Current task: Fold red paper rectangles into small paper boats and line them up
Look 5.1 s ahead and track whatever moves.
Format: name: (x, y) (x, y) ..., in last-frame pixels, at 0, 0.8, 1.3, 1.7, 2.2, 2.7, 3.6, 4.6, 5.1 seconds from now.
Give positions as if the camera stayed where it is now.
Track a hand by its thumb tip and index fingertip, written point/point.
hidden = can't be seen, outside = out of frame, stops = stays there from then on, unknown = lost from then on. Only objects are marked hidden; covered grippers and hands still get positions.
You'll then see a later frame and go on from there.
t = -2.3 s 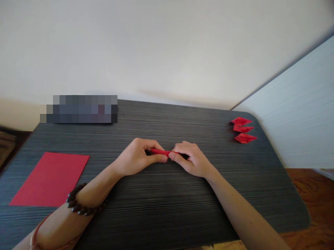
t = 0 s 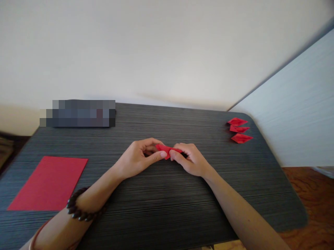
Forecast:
partly folded red paper boat: (167, 151) (165, 145) (164, 150) (166, 149) (165, 150) (164, 152) (161, 152) stops
left hand: (167, 154)/(167, 150) (160, 140)/(158, 142) (164, 149)/(167, 145) (165, 150)/(169, 145) (166, 150)/(169, 147) (164, 148)/(167, 144) (154, 151)/(148, 159) (156, 151)/(157, 150) (156, 150)/(155, 150)
right hand: (170, 153)/(171, 162) (169, 149)/(171, 154) (161, 156)/(166, 160) (159, 159)/(168, 161) (161, 158)/(166, 162) (165, 153)/(168, 162) (167, 151)/(171, 158) (163, 154)/(170, 160) (164, 154)/(170, 162)

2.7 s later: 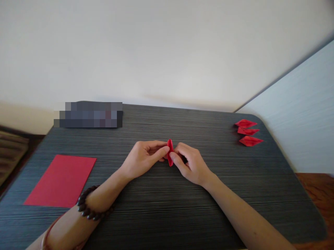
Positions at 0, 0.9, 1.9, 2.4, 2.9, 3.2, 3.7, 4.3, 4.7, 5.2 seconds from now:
left hand: (171, 149)/(174, 145) (161, 152)/(154, 160) (162, 152)/(163, 151) (162, 151)/(161, 151) (165, 152)/(169, 146) (165, 152)/(168, 146) (164, 148)/(168, 142) (169, 147)/(171, 140) (164, 144)/(169, 138) (168, 148)/(169, 140)
right hand: (172, 155)/(174, 163) (173, 152)/(177, 159) (170, 156)/(176, 162) (170, 155)/(176, 163) (172, 154)/(175, 162) (171, 155)/(173, 162) (172, 153)/(175, 159) (175, 150)/(174, 144) (176, 151)/(167, 146) (175, 152)/(170, 147)

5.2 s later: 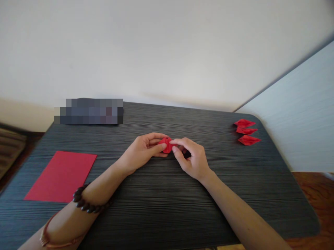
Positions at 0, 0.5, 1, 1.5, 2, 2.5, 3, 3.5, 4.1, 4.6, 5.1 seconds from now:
left hand: (168, 146)/(169, 138) (170, 145)/(170, 142) (170, 145)/(170, 144) (173, 151)/(173, 145) (174, 155)/(172, 155) (172, 153)/(170, 151) (169, 144)/(169, 146) (170, 144)/(170, 143) (169, 144)/(169, 144) (170, 146)/(171, 147) (163, 137)/(163, 136)
right hand: (175, 149)/(170, 144) (174, 145)/(174, 146) (175, 145)/(175, 147) (176, 146)/(174, 147) (171, 149)/(173, 149) (175, 144)/(175, 145) (173, 149)/(173, 148) (169, 152)/(174, 158) (168, 154)/(173, 161) (174, 149)/(172, 148) (181, 140)/(180, 140)

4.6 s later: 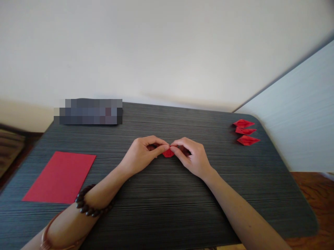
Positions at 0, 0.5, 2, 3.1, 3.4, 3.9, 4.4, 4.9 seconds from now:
partly folded red paper boat: (169, 151) (169, 144) (171, 142) (167, 144) (166, 145) (167, 147) stops
left hand: (169, 147)/(170, 148) (163, 137)/(162, 137) (165, 143)/(164, 143) (166, 146)/(162, 144) (166, 147)/(159, 137) (166, 149)/(165, 144) (163, 147)/(165, 148) (161, 148)/(163, 148)
right hand: (173, 149)/(171, 149) (180, 140)/(179, 141) (180, 143)/(178, 143) (173, 145)/(172, 146) (172, 146)/(171, 147) (174, 148)/(173, 147) (174, 149)/(172, 149) (173, 147)/(173, 146)

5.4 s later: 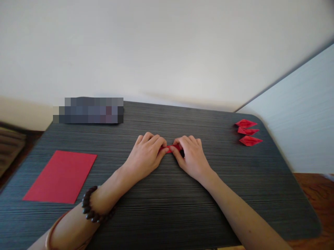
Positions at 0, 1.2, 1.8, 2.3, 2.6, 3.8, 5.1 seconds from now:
left hand: (168, 148)/(164, 150) (167, 151)/(164, 151) (166, 148)/(169, 147) (164, 146)/(166, 145) (166, 149)/(168, 147) (167, 148)/(168, 158) (167, 152)/(169, 161)
right hand: (173, 147)/(174, 148) (178, 145)/(181, 147) (171, 154)/(171, 147) (175, 148)/(174, 149) (178, 148)/(175, 150) (178, 149)/(177, 157) (178, 151)/(180, 163)

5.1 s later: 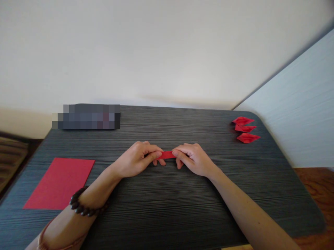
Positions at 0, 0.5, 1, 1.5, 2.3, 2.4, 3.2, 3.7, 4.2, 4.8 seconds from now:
partly folded red paper boat: (167, 155) (166, 152) (168, 151) (167, 146) (167, 149) stops
left hand: (163, 154)/(166, 163) (159, 155)/(164, 160) (161, 156)/(166, 146) (159, 148)/(163, 143) (159, 150)/(164, 146) (159, 150)/(165, 149) (160, 151)/(168, 146) (159, 152)/(164, 149) (161, 153)/(164, 153) (163, 154)/(163, 153)
right hand: (174, 152)/(176, 165) (176, 150)/(169, 150) (177, 148)/(172, 146) (178, 147)/(173, 142) (175, 149)/(171, 149) (174, 150)/(171, 150) (173, 151)/(170, 149) (175, 153)/(171, 146) (171, 154)/(169, 152) (172, 153)/(171, 154)

